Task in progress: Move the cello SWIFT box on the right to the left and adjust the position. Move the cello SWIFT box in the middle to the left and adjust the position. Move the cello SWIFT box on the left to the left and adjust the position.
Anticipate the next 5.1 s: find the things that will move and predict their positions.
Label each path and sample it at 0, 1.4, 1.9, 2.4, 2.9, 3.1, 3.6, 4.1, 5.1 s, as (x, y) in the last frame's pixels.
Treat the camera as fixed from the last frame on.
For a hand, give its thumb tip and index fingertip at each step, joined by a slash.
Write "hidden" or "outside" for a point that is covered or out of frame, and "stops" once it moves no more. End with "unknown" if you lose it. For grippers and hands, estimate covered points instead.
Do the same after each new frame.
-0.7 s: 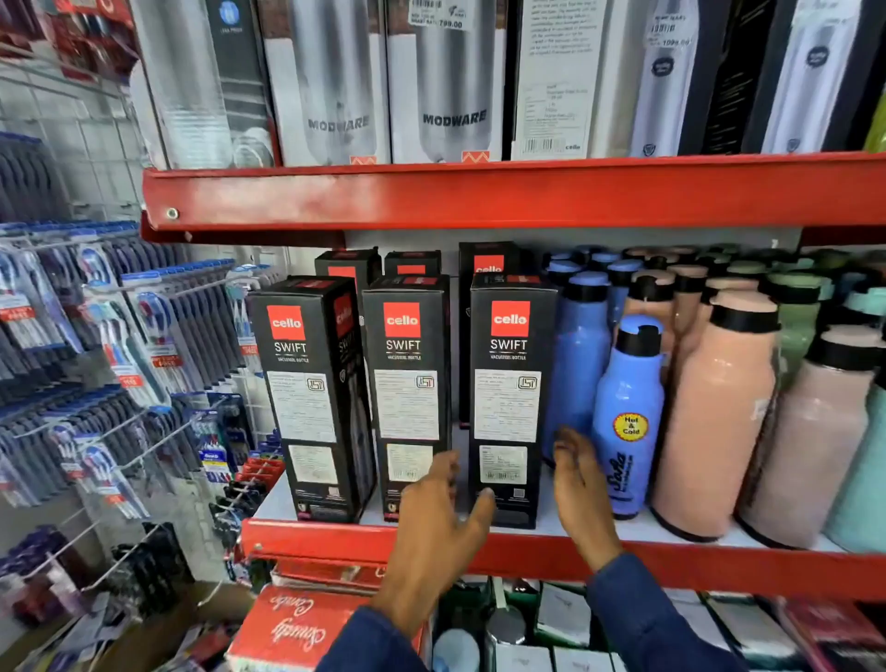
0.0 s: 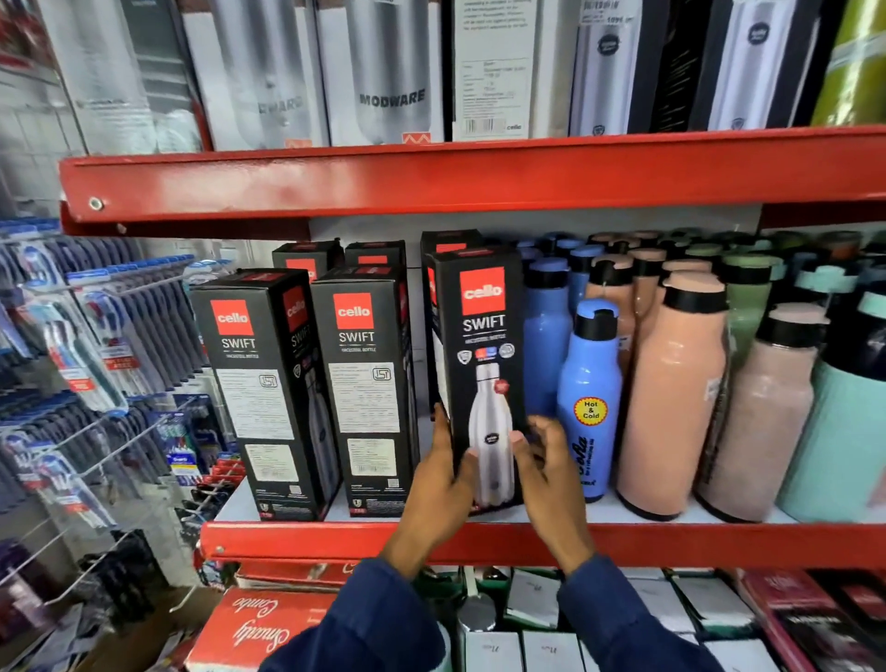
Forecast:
black cello SWIFT bottle box: (365, 394) (360, 378) (364, 373) (379, 390) stops
black cello SWIFT bottle box: (269, 396) (269, 396) (269, 396) (269, 396) (269, 396) (268, 391) (248, 377) (268, 389) (244, 395)
left hand: (472, 451)/(437, 397) (403, 453)/(344, 428) (344, 449)/(323, 391) (364, 465)/(355, 418) (255, 465)/(229, 437) (289, 459)/(249, 425) (239, 458)/(236, 389) (256, 471)/(268, 430) (227, 506)/(214, 474)
right hand: (513, 439)/(519, 424) (417, 494)/(410, 442) (396, 461)/(413, 424) (417, 478)/(426, 435) (329, 506)/(323, 465) (317, 493)/(320, 447) (291, 461)/(314, 426) (306, 477)/(318, 450) (302, 520)/(306, 487)

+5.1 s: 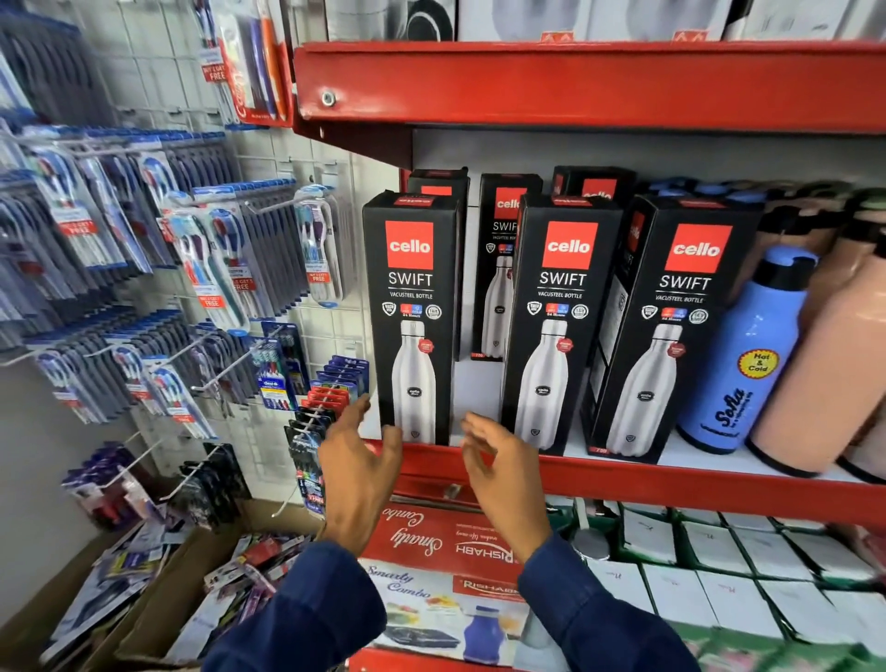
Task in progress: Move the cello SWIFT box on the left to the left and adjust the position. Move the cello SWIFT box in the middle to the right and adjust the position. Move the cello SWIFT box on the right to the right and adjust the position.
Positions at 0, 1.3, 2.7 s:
black cello SWIFT bottle box: (664, 331) (664, 331) (638, 330)
black cello SWIFT bottle box: (554, 326) (528, 326) (520, 325)
left hand: (389, 424)/(370, 394) (511, 438)/(479, 405) (611, 445)/(589, 410)
right hand: (462, 443)/(461, 414) (553, 452)/(552, 417) (655, 457)/(649, 412)

